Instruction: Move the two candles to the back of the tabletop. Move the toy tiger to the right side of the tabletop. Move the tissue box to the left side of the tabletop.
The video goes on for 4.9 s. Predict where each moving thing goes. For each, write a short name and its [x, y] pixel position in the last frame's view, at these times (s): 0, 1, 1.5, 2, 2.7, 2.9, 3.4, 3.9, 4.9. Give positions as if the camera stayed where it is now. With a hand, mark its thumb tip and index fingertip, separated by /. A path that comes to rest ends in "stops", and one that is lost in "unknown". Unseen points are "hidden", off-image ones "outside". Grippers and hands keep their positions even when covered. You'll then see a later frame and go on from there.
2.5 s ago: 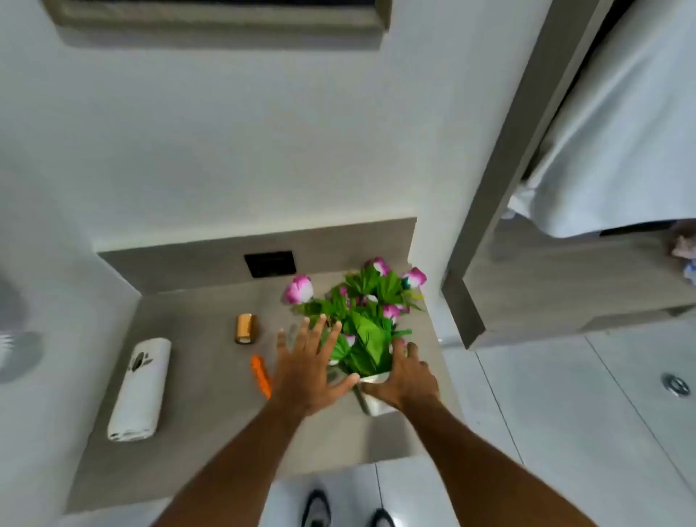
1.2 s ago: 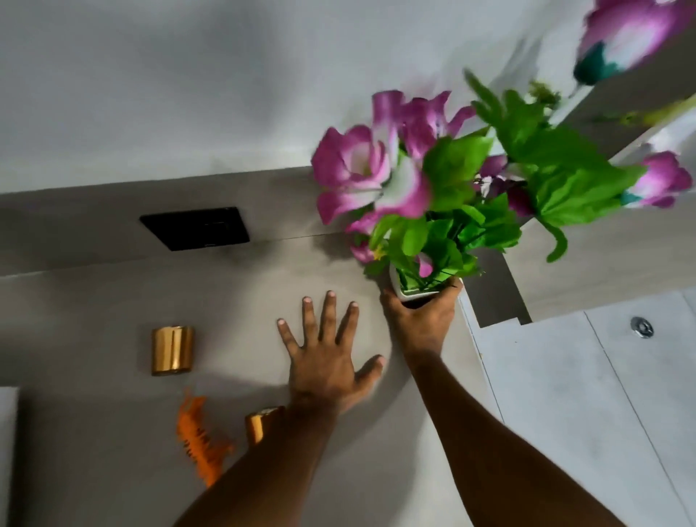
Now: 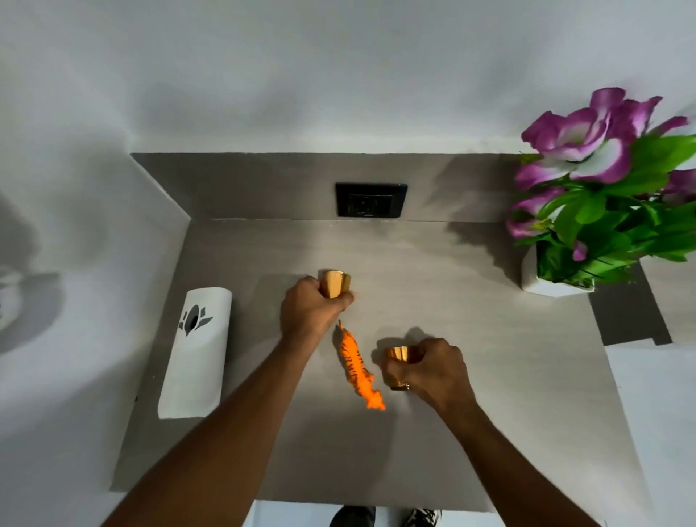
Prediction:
gold candle: [336, 285] [325, 241] stops
gold candle: [400, 364] [407, 244] stops
orange toy tiger: [358, 369] [358, 369] [354, 364] [473, 275] stops
white tissue box with leaf motif: [197, 352] [197, 352] [197, 352] [197, 352] [197, 352] [197, 352] [213, 351] [184, 249] [177, 230]
left hand: [356, 291]/[331, 297] [348, 261]/[300, 223] [336, 329]/[317, 304] [332, 329]/[311, 307] [329, 329]/[317, 304] [288, 310]/[280, 285] [229, 337]/[192, 338] [215, 245]/[172, 237] [260, 286]/[209, 281]
right hand: [379, 360]/[405, 363] [389, 265]/[446, 235] [330, 392]/[357, 372] [465, 279]/[476, 284] [340, 337]/[351, 313] [314, 321]/[327, 287] [297, 318]/[324, 275] [298, 319]/[324, 278] [343, 312]/[341, 295]

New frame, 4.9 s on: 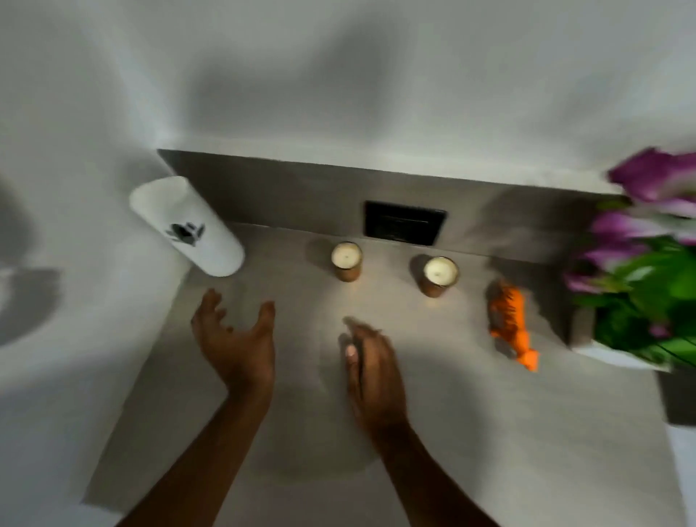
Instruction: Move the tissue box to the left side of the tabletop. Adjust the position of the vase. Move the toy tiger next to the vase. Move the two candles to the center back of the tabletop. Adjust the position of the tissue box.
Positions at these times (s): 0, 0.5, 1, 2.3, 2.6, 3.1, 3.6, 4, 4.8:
white vase with pink flowers: [636, 293] [636, 293] [657, 288] [653, 281] [653, 281] [653, 281] [653, 281] [653, 281] hidden
gold candle: [438, 276] [438, 276] [438, 276] [438, 276] [438, 276] [438, 276] [437, 277] [446, 258] [444, 258]
orange toy tiger: [512, 323] [512, 323] [512, 323] [516, 325] [521, 309] [528, 303] stops
left hand: [268, 303]/[215, 291] [603, 409]/[591, 367] [598, 349]/[574, 332] [478, 415]/[469, 344] [486, 411]/[466, 345] [464, 391]/[448, 339] [363, 280]/[332, 265] [359, 262]/[333, 253] [278, 269]/[211, 262]
right hand: [353, 346]/[355, 325] [653, 414]/[675, 403] [630, 360]/[638, 336] [500, 338]/[523, 327] [514, 319]/[522, 316] [493, 366]/[512, 360] [414, 286]/[455, 281] [431, 266]/[456, 259] [283, 333]/[304, 292]

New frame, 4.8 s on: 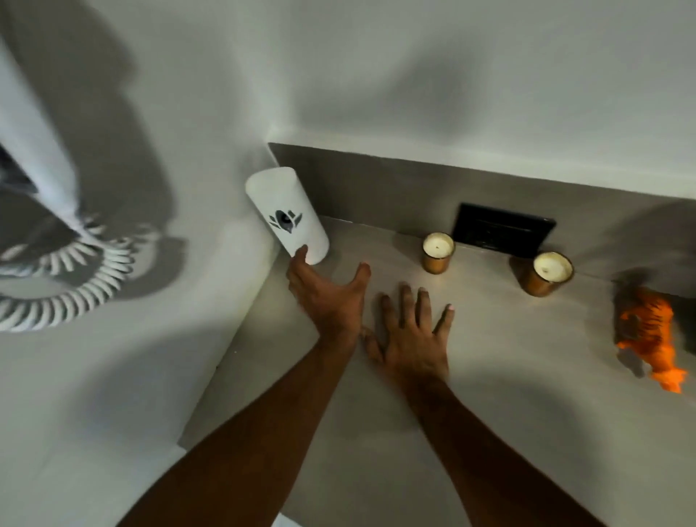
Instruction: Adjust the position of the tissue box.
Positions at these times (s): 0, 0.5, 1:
white tissue box with leaf motif: [288, 215] [287, 209] [288, 194]
left hand: [366, 264]/[305, 249] [323, 222]/[273, 223] [321, 209]/[273, 209]

